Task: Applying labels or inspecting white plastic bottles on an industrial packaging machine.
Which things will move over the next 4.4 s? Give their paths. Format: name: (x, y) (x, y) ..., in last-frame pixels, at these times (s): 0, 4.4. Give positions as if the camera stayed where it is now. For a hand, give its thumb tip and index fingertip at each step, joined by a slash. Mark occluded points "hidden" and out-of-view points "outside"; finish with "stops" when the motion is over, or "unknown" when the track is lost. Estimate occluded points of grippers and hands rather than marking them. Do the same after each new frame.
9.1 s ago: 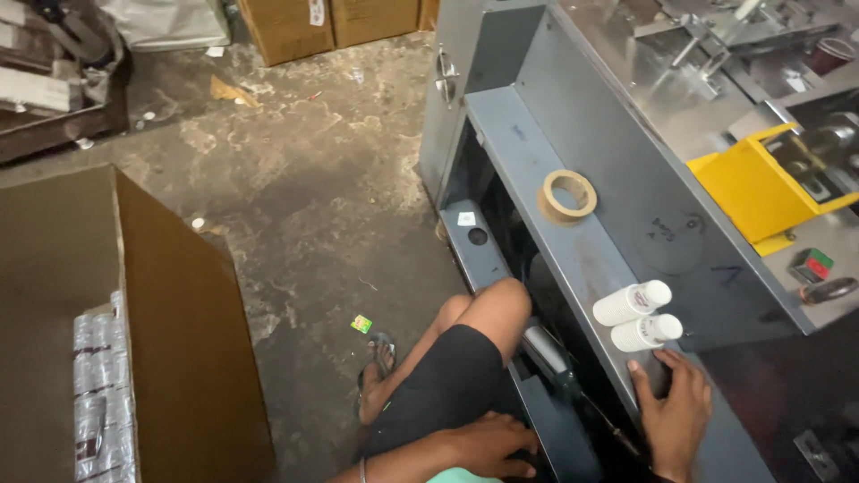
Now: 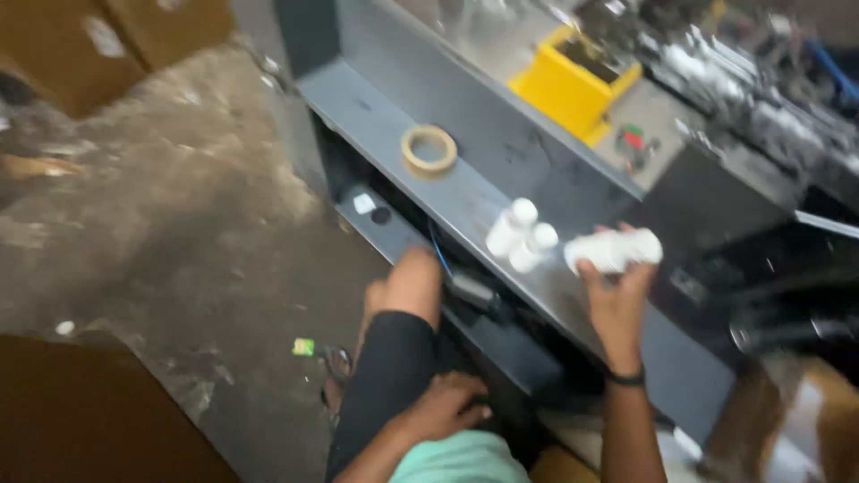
white bottle-like stack of paper cups: (612, 251) (588, 277)

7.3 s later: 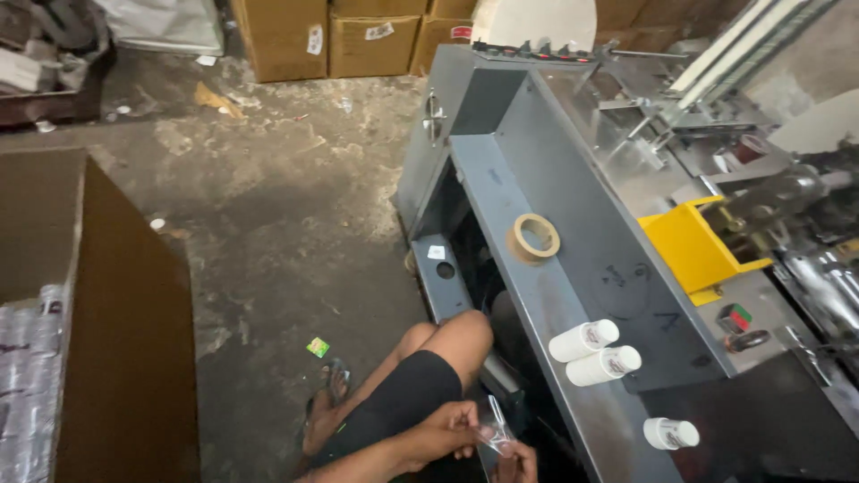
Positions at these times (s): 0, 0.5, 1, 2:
white bottle-like stack of paper cups: (603, 365) (603, 365) (603, 365) (586, 380)
clear plastic sleeve: (494, 429) (484, 418) (498, 408) (587, 390)
left hand: (486, 434)/(474, 432) (495, 452)/(492, 472) (508, 451)/(502, 461) (554, 419)/(554, 409)

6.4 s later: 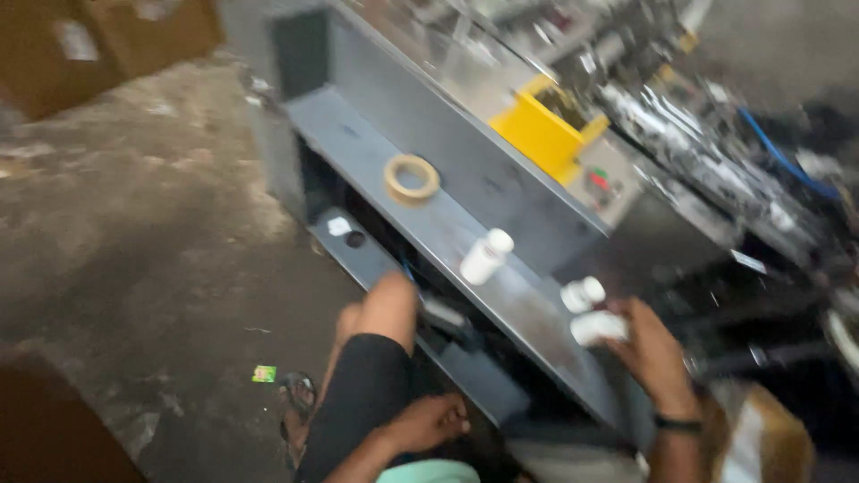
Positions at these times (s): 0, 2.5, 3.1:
white bottle-like stack of paper cups: (599, 327) (509, 276) (510, 265)
right hand: (606, 339)/(623, 309) (489, 304)/(510, 283) (490, 295)/(522, 270)

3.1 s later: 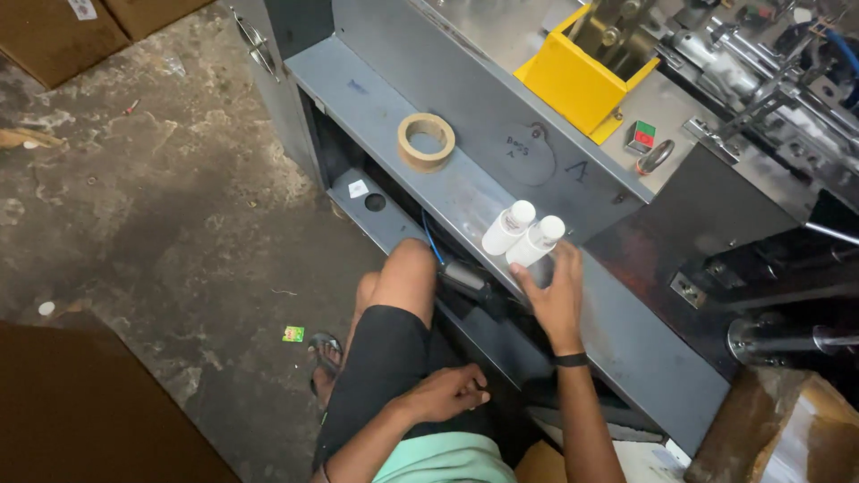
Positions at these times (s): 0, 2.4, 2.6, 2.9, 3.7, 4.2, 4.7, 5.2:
white bottle-like stack of paper cups: (536, 241) (518, 247) (518, 247) (518, 247) (518, 247) (518, 247) (524, 298) hidden
clear plastic sleeve: hidden hidden (465, 359) (463, 345) (457, 370) (519, 279) (513, 304) hidden
left hand: (485, 397)/(481, 386) (457, 357)/(451, 342) (449, 368)/(449, 364) (445, 351)/(436, 358) (450, 370)/(452, 373) (523, 310)/(518, 299) (505, 342)/(511, 317) (478, 369)/(490, 348)

